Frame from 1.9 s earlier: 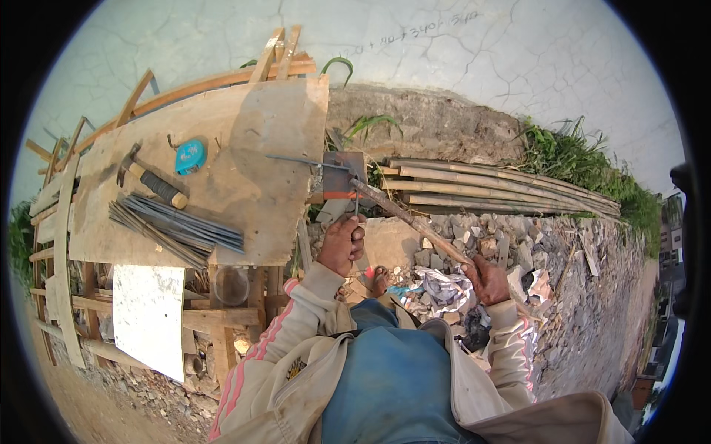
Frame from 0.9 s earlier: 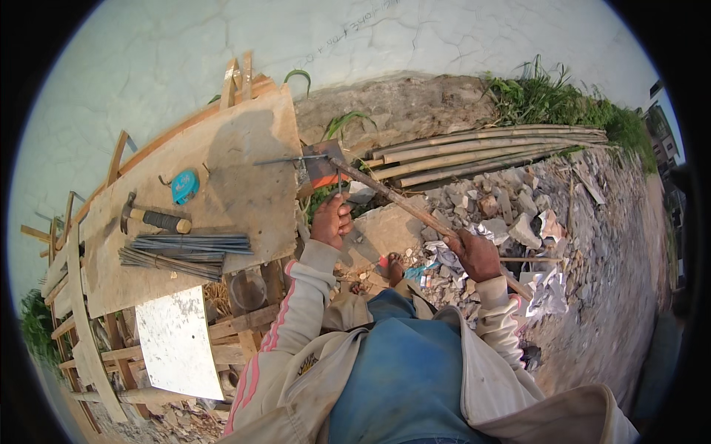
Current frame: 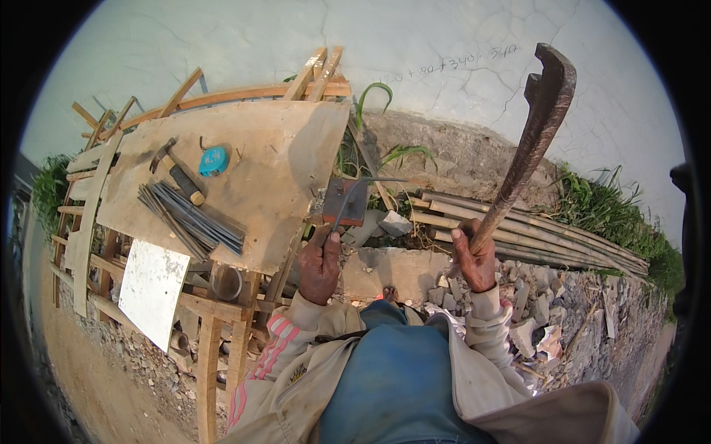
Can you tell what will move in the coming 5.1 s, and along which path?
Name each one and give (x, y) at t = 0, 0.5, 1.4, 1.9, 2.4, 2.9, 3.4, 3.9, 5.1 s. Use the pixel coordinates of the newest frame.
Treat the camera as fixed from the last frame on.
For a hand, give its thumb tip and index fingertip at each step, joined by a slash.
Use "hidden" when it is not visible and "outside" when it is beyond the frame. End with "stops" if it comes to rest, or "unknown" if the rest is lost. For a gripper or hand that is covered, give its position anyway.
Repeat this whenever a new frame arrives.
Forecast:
long rusty rebar bending wrench: (513, 183) (380, 155) (410, 156) (417, 169) (415, 220) (413, 256) (404, 276) (400, 281) (369, 123)
thin bent steel rod: (361, 180) (336, 192) (292, 177) (347, 202) (345, 200) (351, 199) (354, 198) (353, 197) (362, 196)
left hand: (334, 235)/(336, 233) (320, 235)/(318, 245) (294, 244)/(290, 242) (344, 250)/(338, 244) (342, 247)/(334, 246) (349, 242)/(352, 256) (349, 244)/(353, 254) (348, 242)/(349, 251) (356, 248)/(354, 255)
right hand: (454, 233)/(454, 237) (408, 213)/(402, 212) (417, 204)/(409, 199) (432, 225)/(427, 219) (461, 254)/(458, 258) (458, 290)/(458, 290) (430, 324)/(433, 330) (419, 329)/(424, 336) (400, 177)/(391, 164)

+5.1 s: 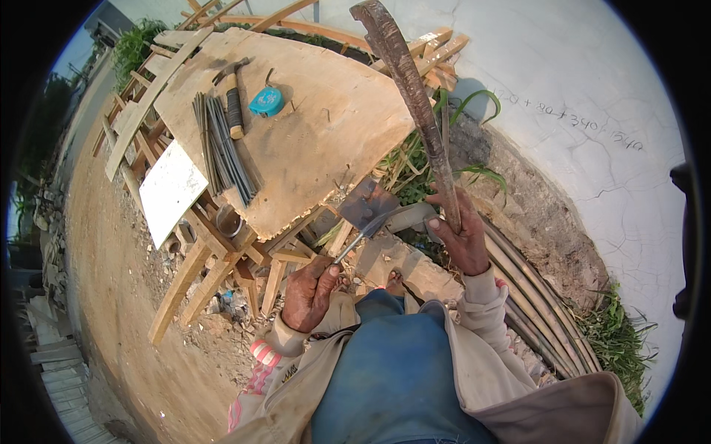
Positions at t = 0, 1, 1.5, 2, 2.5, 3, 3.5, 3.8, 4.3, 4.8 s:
long rusty rebar bending wrench: (432, 144) (376, 180) (431, 197) (456, 232) (471, 227) (470, 219) (468, 227) (472, 222) (466, 227) (468, 233)
thin bent steel rod: (378, 219) (354, 194) (358, 195) (359, 193) (357, 192) (357, 192) (357, 191) (358, 189) stops
left hand: (337, 268)/(337, 270) (319, 225)/(311, 225) (322, 224)/(312, 224) (322, 222)/(311, 227) (322, 222)/(310, 226) (320, 222)/(310, 225) (321, 220)/(309, 226) (321, 218)/(309, 221) (324, 212)/(312, 217) (319, 221)/(315, 216)
right hand: (429, 222)/(430, 201) (398, 244)/(398, 239) (442, 251)/(448, 243) (497, 257)/(508, 254) (497, 237)/(510, 232) (494, 228)/(509, 221) (490, 236)/(508, 232) (490, 233)/(506, 223) (490, 243)/(508, 237) (494, 256)/(508, 249)

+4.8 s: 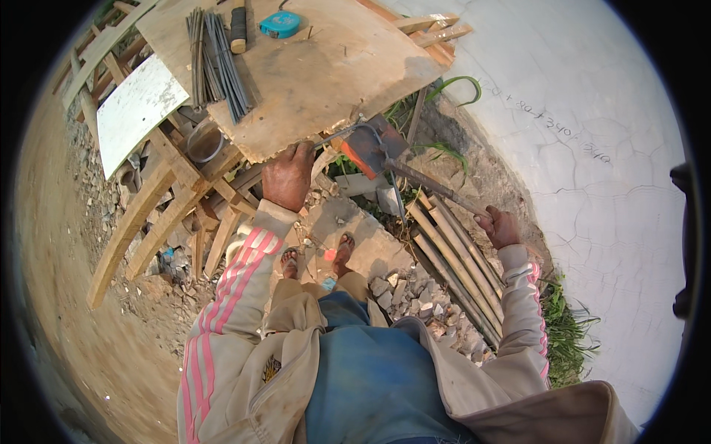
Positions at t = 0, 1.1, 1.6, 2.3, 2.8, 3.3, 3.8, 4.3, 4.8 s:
long rusty rebar bending wrench: (450, 194) (409, 238) (416, 231) (412, 268) (390, 287) (378, 297) (370, 284) (384, 265) (366, 279)
thin bent steel rod: (370, 128) (377, 132) stops
left hand: (313, 154)/(309, 148) (358, 209)/(318, 140) (352, 201)/(319, 135) (353, 189)/(324, 125) (351, 177)/(332, 124) (349, 174)/(332, 124) (348, 179)/(331, 128) (345, 183)/(329, 136) (337, 180)/(327, 135)
right hand: (476, 219)/(486, 216) (404, 281)/(412, 304) (420, 280)/(429, 283) (411, 331)/(419, 337) (381, 335)/(388, 343) (365, 336)/(374, 345) (352, 340)/(360, 352) (365, 344)/(372, 354) (344, 345)/(350, 356)

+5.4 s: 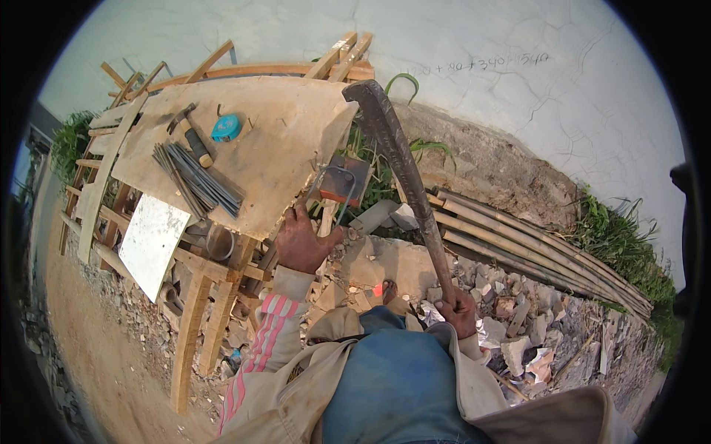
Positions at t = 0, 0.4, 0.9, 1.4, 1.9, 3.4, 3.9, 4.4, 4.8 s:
long rusty rebar bending wrench: (420, 205) (401, 164) (393, 143) (367, 151) (357, 160) (422, 182) (423, 182) (423, 216) (423, 229)
thin bent steel rod: (342, 170) (299, 140) (317, 158) (322, 170) (324, 170) (322, 170) (322, 169) (325, 167) (327, 165)
left hand: (339, 231)/(299, 199) (329, 229)/(333, 195) (304, 183)/(315, 185) (307, 190)/(315, 204) (304, 186)/(317, 202) (304, 186)/(320, 201) (301, 185)/(317, 200) (302, 183)/(319, 196) (319, 188)/(337, 204)
right hand: (435, 301)/(446, 308) (394, 223)/(382, 220) (385, 193)/(382, 197) (383, 200)/(385, 201) (382, 208)/(383, 205) (459, 179)/(469, 170) (459, 183)/(474, 179) (460, 234)/(476, 238) (453, 258)/(471, 269)

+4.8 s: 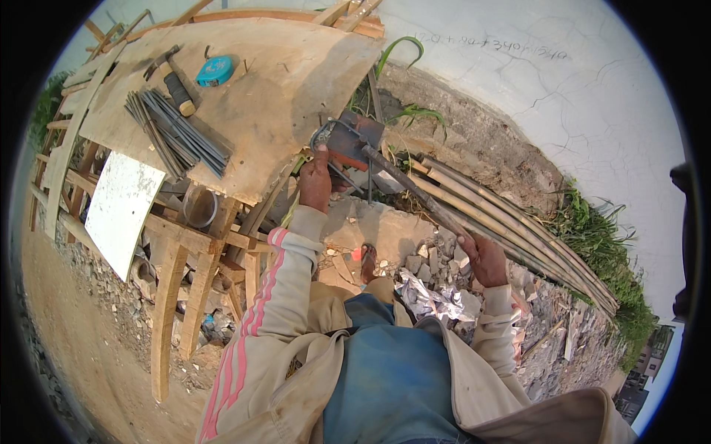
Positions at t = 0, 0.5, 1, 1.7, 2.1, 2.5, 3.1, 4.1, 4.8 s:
long rusty rebar bending wrench: (428, 202) (440, 217) (421, 241) (402, 262) (392, 266) (392, 248) (394, 247) (425, 122) (379, 87)
thin bent steel rod: (332, 121) (340, 121) (342, 120) (344, 122) (342, 123) (341, 126) (337, 125) (346, 135) (356, 146)
left hand: (321, 145)/(339, 166) (357, 171)/(363, 173) (363, 176)/(367, 182) (356, 181)/(358, 186) (350, 181)/(356, 186) (348, 190)/(355, 192) (347, 188)/(354, 186) (382, 158)/(365, 143) (358, 181)/(343, 175)
right hand: (458, 237)/(472, 249) (455, 247)/(466, 258) (425, 268)/(438, 286) (401, 283)/(412, 296) (389, 288)/(400, 303) (395, 293)/(402, 299) (393, 295)/(408, 306) (433, 184)/(438, 187) (382, 135)/(387, 143)

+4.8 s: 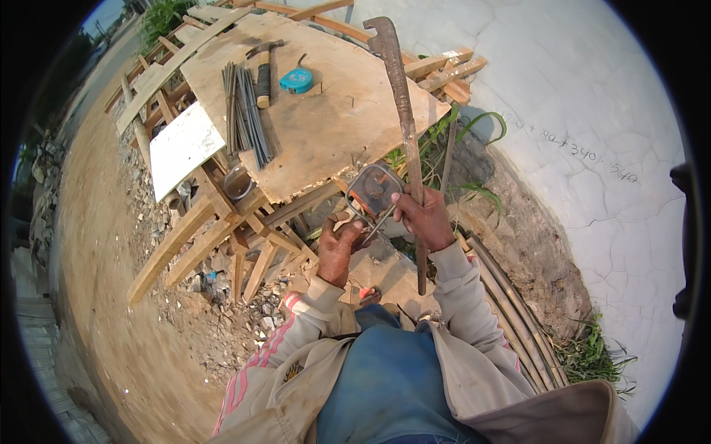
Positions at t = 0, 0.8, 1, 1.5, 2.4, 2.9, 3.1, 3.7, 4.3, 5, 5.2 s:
long rusty rebar bending wrench: (411, 150) (433, 229) (415, 261) (393, 282) (371, 309) (363, 315) (356, 313) (376, 287) (429, 219) (398, 156) (390, 157)
left hand: (360, 224)/(355, 214) (339, 207)/(347, 214) (341, 207)/(351, 214) (349, 207)/(358, 215) (366, 207)/(372, 213) (370, 205)/(372, 206) (369, 204)/(371, 205) (355, 198)/(367, 209) (370, 224)/(384, 221) (341, 173)/(351, 192) (342, 174)/(349, 197)
right hand: (395, 194)/(399, 203) (435, 278)/(436, 282) (420, 315)/(424, 320) (385, 328)/(390, 337) (361, 317)/(366, 336) (353, 310)/(359, 332) (348, 309)/(352, 331) (351, 323)/(360, 339) (391, 250)/(396, 254) (399, 207)/(404, 204) (398, 207)/(403, 204)

